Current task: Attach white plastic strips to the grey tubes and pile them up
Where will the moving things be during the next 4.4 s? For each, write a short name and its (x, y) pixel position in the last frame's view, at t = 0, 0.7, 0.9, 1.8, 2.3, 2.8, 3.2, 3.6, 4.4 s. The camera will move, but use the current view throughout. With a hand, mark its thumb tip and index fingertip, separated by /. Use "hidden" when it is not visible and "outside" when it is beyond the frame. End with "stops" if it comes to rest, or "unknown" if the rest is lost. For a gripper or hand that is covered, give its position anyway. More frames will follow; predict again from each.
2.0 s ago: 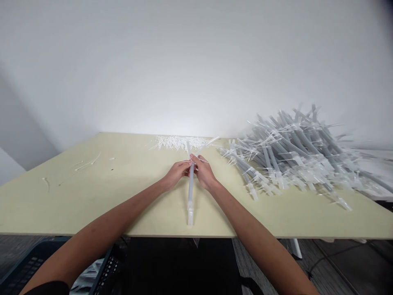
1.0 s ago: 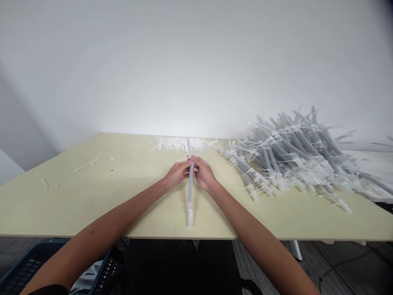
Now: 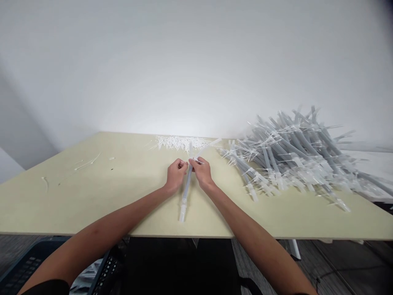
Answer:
grey Y-shaped tube: (189, 175) (203, 165) (203, 165) (206, 157) (207, 139) (202, 141) (198, 138) (200, 139) (204, 140)
white plastic zip tie: (187, 163) (202, 153) (201, 152) (203, 142) (204, 129) (200, 133) (196, 133) (198, 132) hidden
white plastic zip tie: hidden hidden hidden (190, 172) (186, 164) (187, 161) (184, 158) (191, 160) (193, 161)
left hand: (188, 162)/(186, 168) (192, 163)/(192, 162) (192, 166)/(191, 165) (195, 181)/(200, 180) (182, 162)/(187, 160) (185, 163)/(188, 165) (175, 161)/(177, 161) (184, 162)/(186, 161) (188, 162)/(190, 162)
right hand: (190, 160)/(195, 165) (204, 151)/(201, 153) (204, 151)/(201, 153) (206, 145)/(203, 144) (208, 132)/(205, 132) (203, 141)/(198, 139) (196, 158)/(194, 157) (197, 158)/(194, 156) (197, 158)/(195, 160)

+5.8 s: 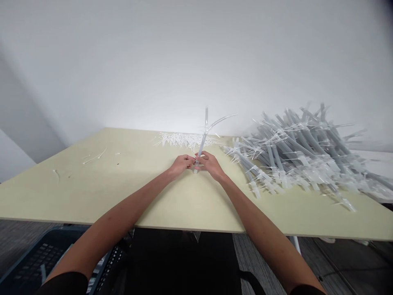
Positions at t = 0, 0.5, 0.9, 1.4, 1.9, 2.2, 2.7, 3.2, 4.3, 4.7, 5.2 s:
grey Y-shaped tube: (204, 139) (204, 139) (204, 139) (205, 139) (204, 139) (203, 138) (202, 138) (202, 139) (207, 140) (206, 145) (212, 143)

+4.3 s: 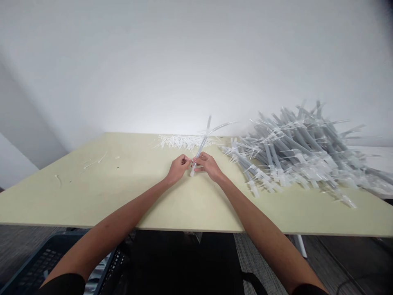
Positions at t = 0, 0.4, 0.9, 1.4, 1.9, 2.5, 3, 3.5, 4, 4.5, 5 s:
grey Y-shaped tube: (204, 141) (203, 146) (209, 143) (210, 143) (211, 140) (205, 138) (194, 149) (201, 157) stops
white plastic zip tie: (191, 162) (193, 162) (193, 159) (193, 159) (192, 162) (190, 166) (181, 178) (188, 184) stops
left hand: (190, 160)/(189, 164) (192, 160)/(190, 163) (194, 160)/(194, 162) (195, 160)/(194, 162) (218, 143)/(208, 153) (199, 133)/(199, 138) (195, 143)/(195, 147) (202, 150)/(204, 156) stops
right hand: (194, 159)/(198, 160) (196, 157)/(196, 157) (197, 157)/(195, 155) (198, 156)/(196, 155) (211, 144)/(208, 145) (197, 156)/(195, 154) (201, 148)/(194, 147) (207, 144)/(198, 146) stops

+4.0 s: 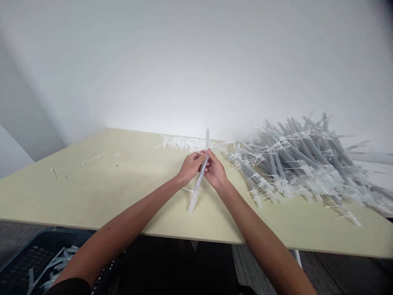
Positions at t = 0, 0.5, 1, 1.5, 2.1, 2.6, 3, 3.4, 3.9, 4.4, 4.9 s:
grey Y-shaped tube: (205, 162) (205, 163) (205, 162) (204, 162) (204, 162) (208, 159) (196, 149) (222, 139) (218, 140) (214, 141) (213, 141)
white plastic zip tie: (190, 191) (189, 190) (190, 190) (188, 190) (188, 189) (189, 187) (196, 175) hidden hidden hidden hidden
left hand: (207, 154)/(207, 160) (207, 155)/(208, 163) (207, 154)/(208, 162) (205, 155)/(202, 159) (205, 155)/(203, 159) (208, 160)/(208, 165) (198, 148)/(196, 150) (195, 157)/(198, 155) (196, 168)/(194, 169) (199, 176)/(205, 176) (197, 176)/(203, 174)
right hand: (210, 149)/(203, 153) (209, 149)/(203, 153) (210, 149)/(203, 153) (207, 153)/(205, 154) (208, 152)/(206, 153) (213, 149)/(208, 150) (199, 162)/(194, 160) (213, 155)/(216, 152) (210, 156)/(213, 154) (209, 156)/(210, 156) (206, 163)/(209, 156)

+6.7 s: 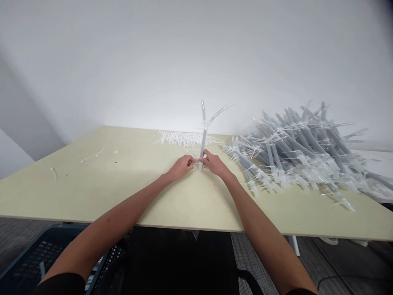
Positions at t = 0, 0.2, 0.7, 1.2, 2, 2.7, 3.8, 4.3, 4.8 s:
left hand: (193, 163)/(194, 164) (201, 169)/(198, 163) (199, 168)/(197, 167) (204, 170)/(199, 163) (195, 163)/(196, 165) (192, 161)/(195, 162) stops
right hand: (200, 159)/(202, 159) (199, 158)/(202, 159) (198, 159)/(202, 160) (200, 158)/(203, 160) (197, 157)/(200, 159) (194, 166)/(199, 157) (196, 166)/(198, 157) (195, 166)/(198, 157) (196, 158)/(198, 158)

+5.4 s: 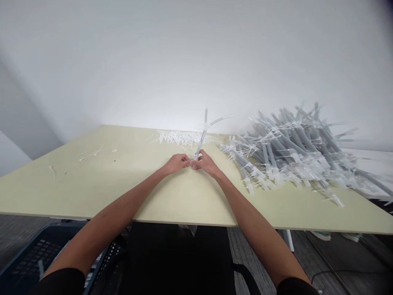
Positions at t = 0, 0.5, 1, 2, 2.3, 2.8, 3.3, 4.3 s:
grey Y-shaped tube: (203, 136) (204, 135) (210, 136) (212, 135) (211, 135) (212, 135) (214, 137) (214, 139)
left hand: (191, 162)/(190, 164) (186, 162)/(185, 163) (189, 155)/(189, 157) (193, 159)/(193, 161) (193, 158)/(193, 160) (190, 154)/(189, 157) (193, 155)/(191, 155) (194, 155)/(191, 160)
right hand: (191, 163)/(196, 156) (192, 163)/(196, 157) (194, 156)/(198, 152) (196, 154)/(195, 151) stops

